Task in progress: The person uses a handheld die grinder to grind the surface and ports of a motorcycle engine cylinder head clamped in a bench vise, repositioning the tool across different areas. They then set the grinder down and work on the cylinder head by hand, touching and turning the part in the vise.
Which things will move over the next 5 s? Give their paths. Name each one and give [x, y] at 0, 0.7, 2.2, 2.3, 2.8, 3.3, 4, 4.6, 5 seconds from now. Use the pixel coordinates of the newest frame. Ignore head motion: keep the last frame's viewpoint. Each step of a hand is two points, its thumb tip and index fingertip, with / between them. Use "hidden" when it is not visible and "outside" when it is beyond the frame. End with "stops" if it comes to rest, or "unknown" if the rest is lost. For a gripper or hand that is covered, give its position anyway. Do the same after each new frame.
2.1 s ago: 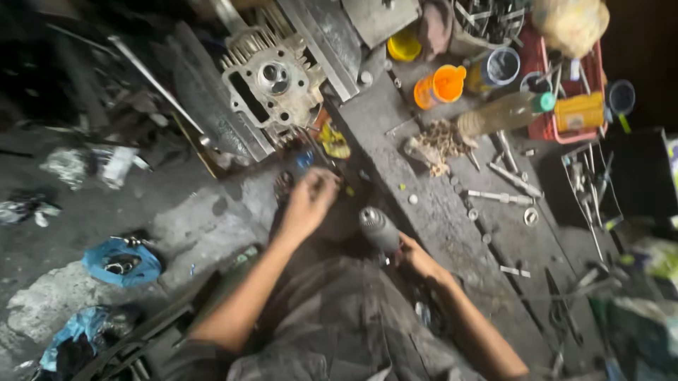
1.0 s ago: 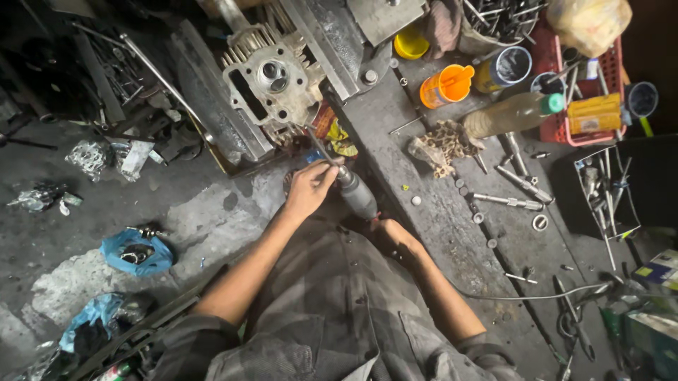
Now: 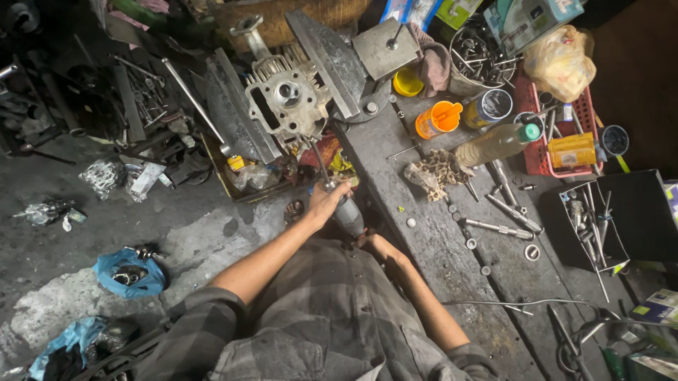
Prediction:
left hand: [352, 180]/[352, 188] [347, 174]/[347, 177] [315, 159]/[317, 148] [313, 158]/[314, 148] [310, 158]/[308, 147] [309, 156]/[309, 145] [305, 157]/[306, 147] [304, 162]/[305, 154] [304, 163]/[305, 157]
right hand: [356, 243]/[355, 244] [352, 240]/[348, 240] [348, 238]/[349, 241] [348, 237]/[348, 241] [348, 238]/[349, 236] [347, 242]/[345, 235] [347, 240]/[345, 239] [347, 245]/[352, 246] [351, 248]/[347, 250]

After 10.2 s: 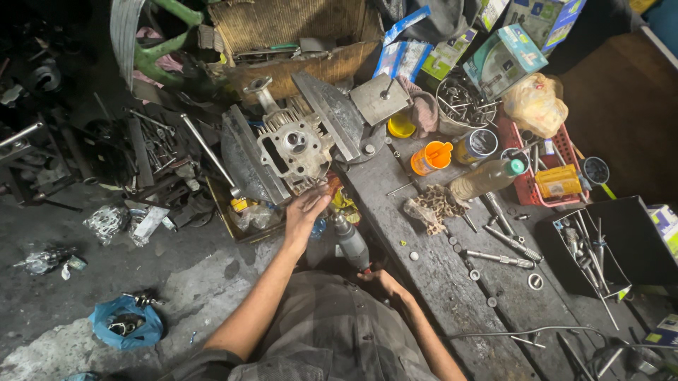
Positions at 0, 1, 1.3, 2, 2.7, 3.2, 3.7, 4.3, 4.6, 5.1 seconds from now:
grey handheld electric grinder: [352, 244] [353, 245] [353, 242] [359, 249] [379, 285] [373, 283] [360, 266] [358, 257] stops
thin metal grinding rod bit: [327, 196] [327, 197] [327, 195] [332, 206] [352, 241] [349, 237] [335, 217] [332, 208] [330, 202] [328, 202]
left hand: [326, 200]/[324, 187] [330, 199]/[328, 187] [324, 200]/[323, 190] [325, 201]/[326, 194] [347, 236]/[350, 228] [329, 228]/[345, 225] [333, 225]/[334, 221] [291, 255]/[308, 241] [304, 180]/[285, 129] [304, 168]/[284, 137]
right hand: [360, 274]/[360, 274] [363, 272]/[361, 278] [362, 270]/[363, 274] [374, 281]/[369, 285] [389, 318]/[388, 313] [383, 318]/[380, 307] [370, 300]/[373, 296] [369, 288]/[368, 286] stops

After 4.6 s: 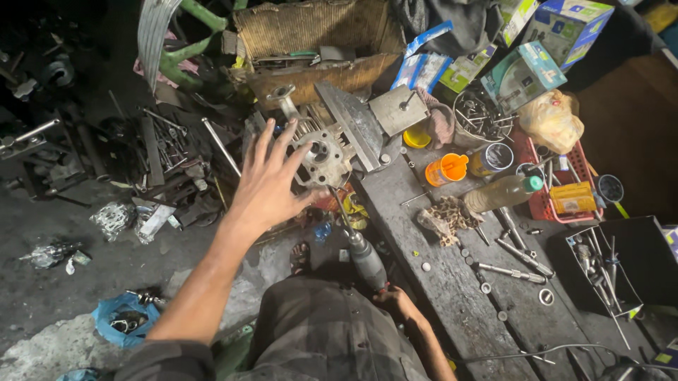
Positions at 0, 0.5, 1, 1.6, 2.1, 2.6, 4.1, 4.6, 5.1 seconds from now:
left hand: [327, 196]/[310, 145] [330, 185]/[309, 152] [356, 199]/[310, 143] [360, 262]/[345, 248] [339, 219]/[342, 212] [341, 209]/[339, 202] [339, 207]/[337, 200] [331, 201]/[332, 195] [333, 202]/[331, 193]
right hand: [378, 296]/[376, 293] [378, 298]/[377, 292] [375, 296]/[376, 293] [377, 295]/[373, 294] [380, 295]/[378, 291] [378, 294]/[377, 290] [374, 286]/[370, 280] [369, 286]/[366, 281] [366, 288]/[365, 283]

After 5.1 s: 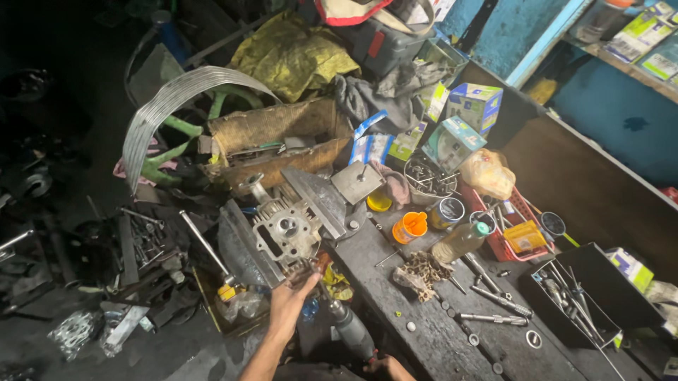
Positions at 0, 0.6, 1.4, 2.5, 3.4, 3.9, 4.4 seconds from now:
left hand: [316, 277]/[313, 268] [315, 280]/[312, 270] [317, 278]/[315, 268] [319, 281]/[313, 267] [320, 279]/[318, 267] [320, 284]/[318, 271] [317, 293]/[317, 286]
right hand: [364, 368]/[362, 361] [360, 369]/[361, 363] [360, 366]/[363, 365] [367, 366]/[367, 372] [368, 365]/[367, 369] [366, 366]/[371, 372] [363, 363]/[365, 366]

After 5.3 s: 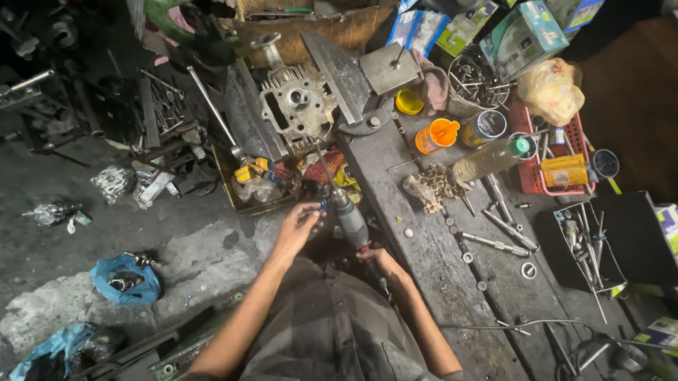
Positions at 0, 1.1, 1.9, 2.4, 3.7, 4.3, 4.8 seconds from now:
grey handheld electric grinder: [351, 220] [364, 241] [361, 244] [353, 228] [346, 226] stops
thin metal grinding rod bit: [324, 166] [342, 190] [342, 190] [328, 173] [323, 171] stops
left hand: [316, 213]/[319, 207] [334, 200]/[340, 194] [339, 191]/[341, 184] [331, 178]/[330, 172] [322, 163]/[314, 152] stops
right hand: [361, 253]/[361, 252] [373, 277]/[373, 271] [369, 279]/[370, 274] [362, 259]/[361, 255] [356, 261]/[357, 258] stops

